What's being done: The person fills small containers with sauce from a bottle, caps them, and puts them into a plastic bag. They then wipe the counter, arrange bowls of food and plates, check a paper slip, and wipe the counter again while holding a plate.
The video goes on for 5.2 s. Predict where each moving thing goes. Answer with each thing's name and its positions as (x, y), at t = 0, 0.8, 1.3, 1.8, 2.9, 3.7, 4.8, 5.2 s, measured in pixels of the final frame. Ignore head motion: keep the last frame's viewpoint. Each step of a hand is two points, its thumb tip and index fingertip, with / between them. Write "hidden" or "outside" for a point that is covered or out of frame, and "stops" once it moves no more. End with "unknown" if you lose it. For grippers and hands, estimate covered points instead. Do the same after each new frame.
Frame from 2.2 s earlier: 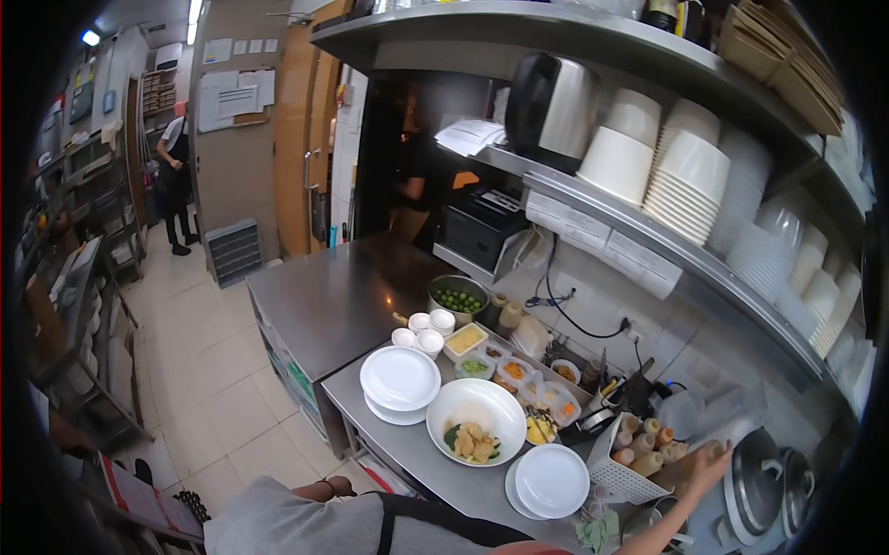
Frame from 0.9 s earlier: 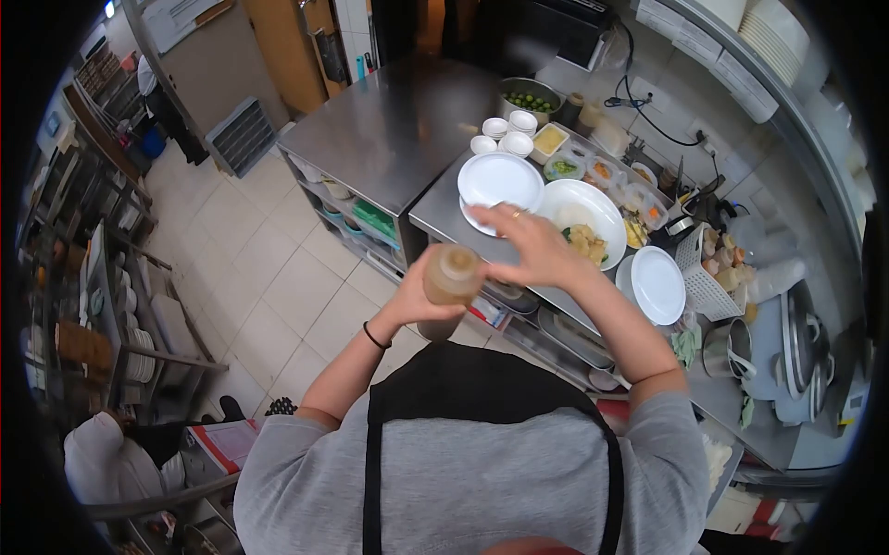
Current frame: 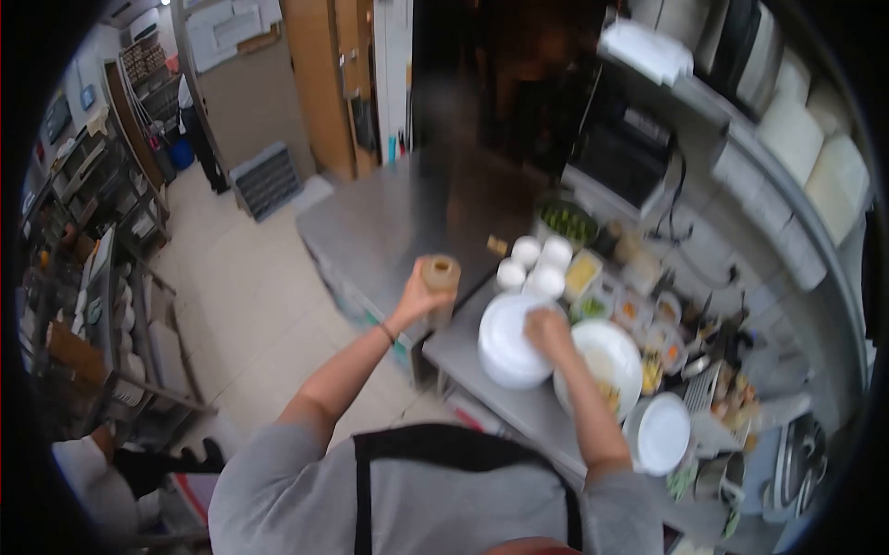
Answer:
translucent nozzle cap: (504, 353) (530, 322) (530, 322) (530, 322) (530, 322) (530, 322) hidden hidden
silver foil pouch: hidden hidden hidden hidden hidden (497, 215) (492, 275) (486, 263)
left hand: (453, 292)/(437, 258) (383, 233)/(383, 229) (370, 216)/(372, 212) (370, 216)/(373, 212) (369, 220)/(373, 216) (417, 80)/(438, 47) (501, 225)/(513, 228) (480, 216)/(499, 223)
right hand: (531, 324)/(531, 313) outside unknown

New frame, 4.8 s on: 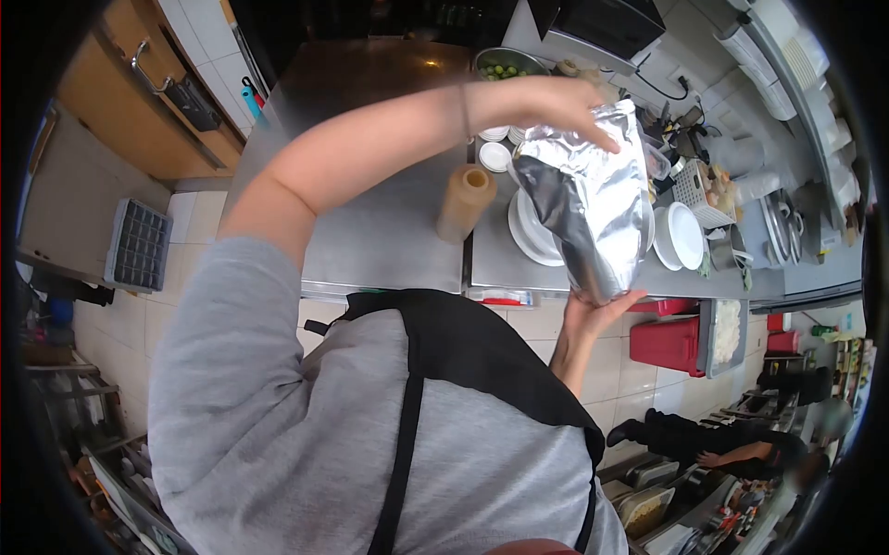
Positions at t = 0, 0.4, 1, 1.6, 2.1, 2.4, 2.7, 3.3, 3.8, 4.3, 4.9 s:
silver foil pouch: (589, 197) (571, 186) (561, 170) (557, 157) (564, 152) (566, 148) (563, 142) (556, 127) (550, 116) (549, 115) (549, 109)
left hand: (616, 150)/(607, 140) (555, 135)/(560, 130) (526, 127)/(524, 130) (519, 121)/(525, 116) (511, 119)/(515, 118) (505, 121)/(513, 109) (500, 116)/(509, 108) (489, 108)/(497, 111) (483, 107)/(487, 103) (477, 106)/(485, 106) (481, 100)/(490, 101)
right hand: (645, 292)/(623, 258) (656, 297)/(649, 268) (678, 261)/(683, 240) unknown

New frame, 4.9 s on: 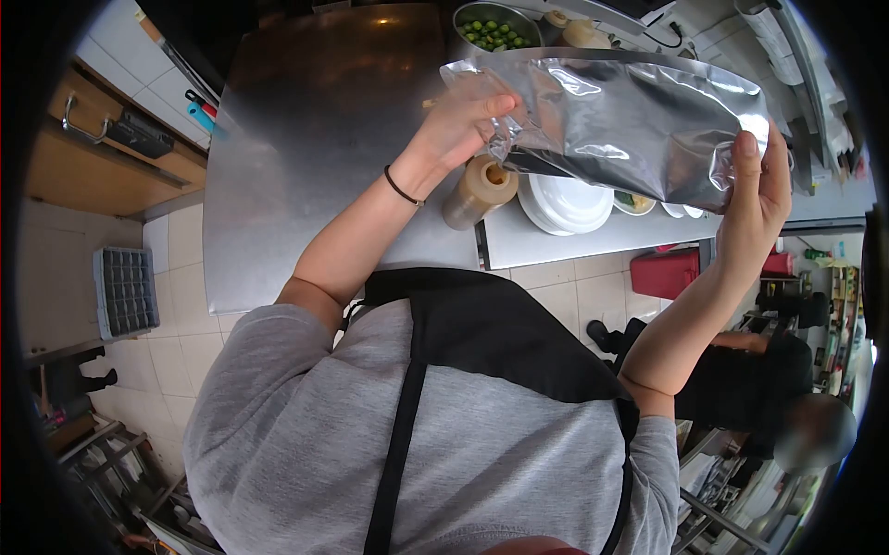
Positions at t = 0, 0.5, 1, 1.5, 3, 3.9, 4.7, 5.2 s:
silver foil pouch: (615, 125) (616, 125) (616, 125) (604, 119) (565, 148) (732, 169) hidden hidden
left hand: (508, 95)/(514, 91) (510, 96)/(514, 91) (513, 94)/(518, 89) (523, 93)/(523, 85) (537, 115)/(540, 107) unknown
right hand: (746, 129)/(746, 104) (742, 125)/(742, 103) (741, 128)/(739, 107) (725, 111)/(714, 97) (641, 168)/(631, 162) (722, 222)/(713, 206) unknown

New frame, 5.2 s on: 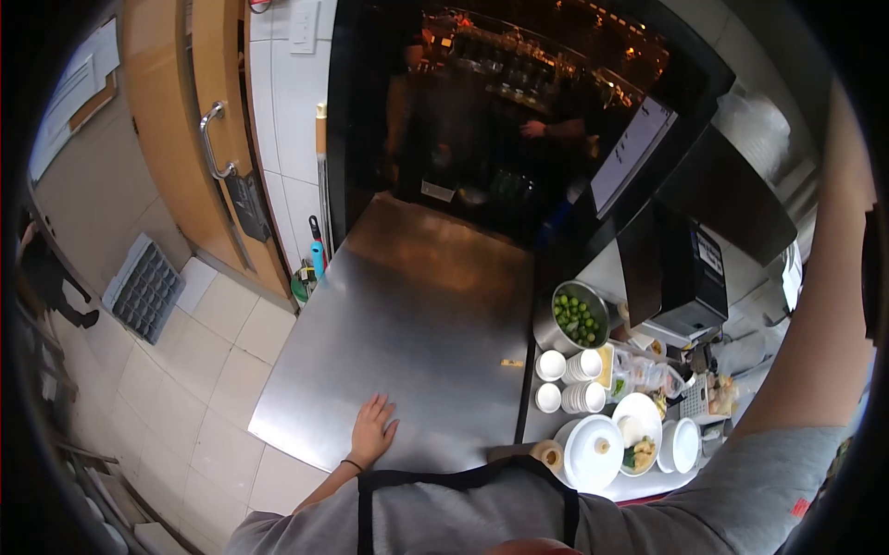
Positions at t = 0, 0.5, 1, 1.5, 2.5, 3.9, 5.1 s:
squeeze bottle of brown sauce: (535, 456) (535, 456) (532, 457) (529, 457) (650, 544) (747, 396) (729, 405)
translucent nozzle cap: (600, 445) (600, 445) (609, 444) (555, 461) (683, 541) (761, 381) hidden
green wiping cloth: hidden hidden hidden hidden (740, 517) (713, 454) (652, 482)
left hand: (396, 419)/(393, 403) (404, 421)/(404, 404) (537, 489)/(554, 438) (556, 477)/(558, 440) outside/(687, 533) (764, 394)/(763, 379) (664, 493)/(659, 488)

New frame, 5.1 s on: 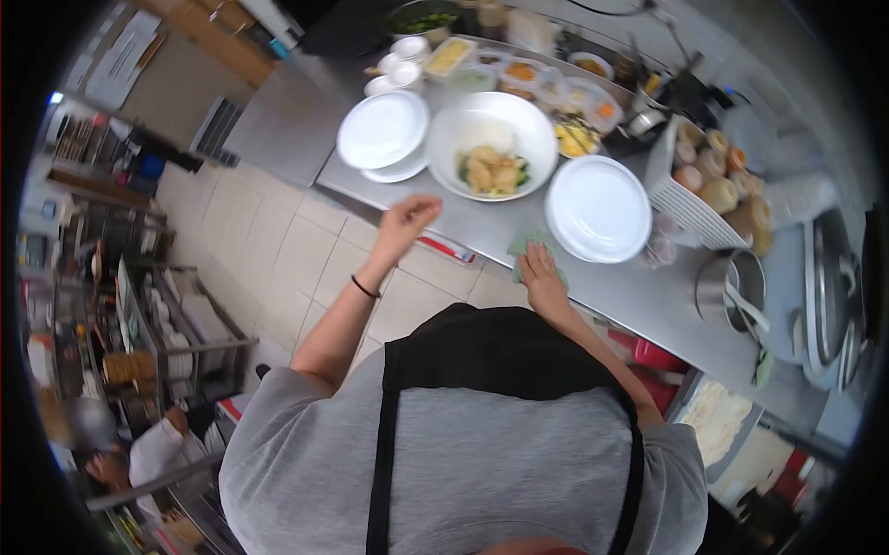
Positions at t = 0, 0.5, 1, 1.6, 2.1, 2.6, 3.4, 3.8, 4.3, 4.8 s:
green wiping cloth: (533, 254) (386, 201) (395, 202) (446, 210) stops
white plastic cover plate: (383, 130) (383, 130) (383, 130) (383, 130) (374, 127) (360, 122) (448, 138) (652, 298) (656, 312) (648, 299)
left hand: (439, 208)/(440, 199) (340, 307)/(341, 300) (330, 303)/(332, 299) (325, 142)/(330, 140) (349, 112)/(353, 109) (348, 111)/(352, 108) (386, 78)/(396, 76) (559, 164)/(548, 162) (569, 175)/(564, 170) (581, 172)/(586, 165)
right hand: (532, 275)/(523, 255) (390, 216)/(376, 201) (400, 210)/(384, 200) (414, 180)/(415, 161) (412, 144)/(426, 132) (403, 133)/(417, 129) (535, 149)/(565, 129) (680, 317)/(690, 299) (624, 330)/(630, 312) (632, 249)/(637, 251)

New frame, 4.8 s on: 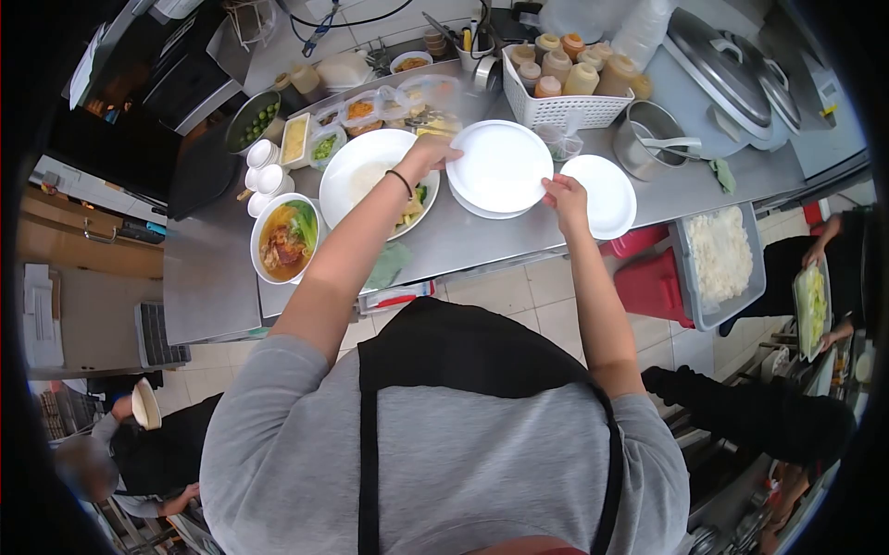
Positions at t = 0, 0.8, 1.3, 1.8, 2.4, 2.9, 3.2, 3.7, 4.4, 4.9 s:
white plastic cover plate: (499, 165) (577, 144) (597, 184) (594, 190) stops
bowl of meat and greens soup with saucer: (286, 239) (286, 239) (286, 239) (286, 239) (296, 239) (293, 240) (264, 256) (219, 289) (209, 291) (209, 291)
white dish of rice and stir-fry: (372, 183) (372, 183) (372, 183) (372, 183) (372, 183) (372, 183) (372, 183) (372, 183) (373, 184) (295, 225)
left hand: (461, 150)/(461, 142) (441, 125)/(448, 122) (445, 122)/(448, 118) (349, 168)/(352, 161) (234, 246)/(252, 245) (243, 239)/(258, 234) (222, 262)/(235, 255) (189, 300)/(198, 292) (194, 309)/(201, 304) (188, 297)/(189, 291)
right hand: (545, 175)/(551, 174) (628, 142)/(623, 141) (610, 201)/(608, 196) (579, 221)/(582, 215) (343, 259)/(341, 246) (299, 249)/(314, 230) (267, 260)/(281, 243) (224, 278)/(234, 262) (361, 228)/(384, 214) (293, 270)/(311, 243)

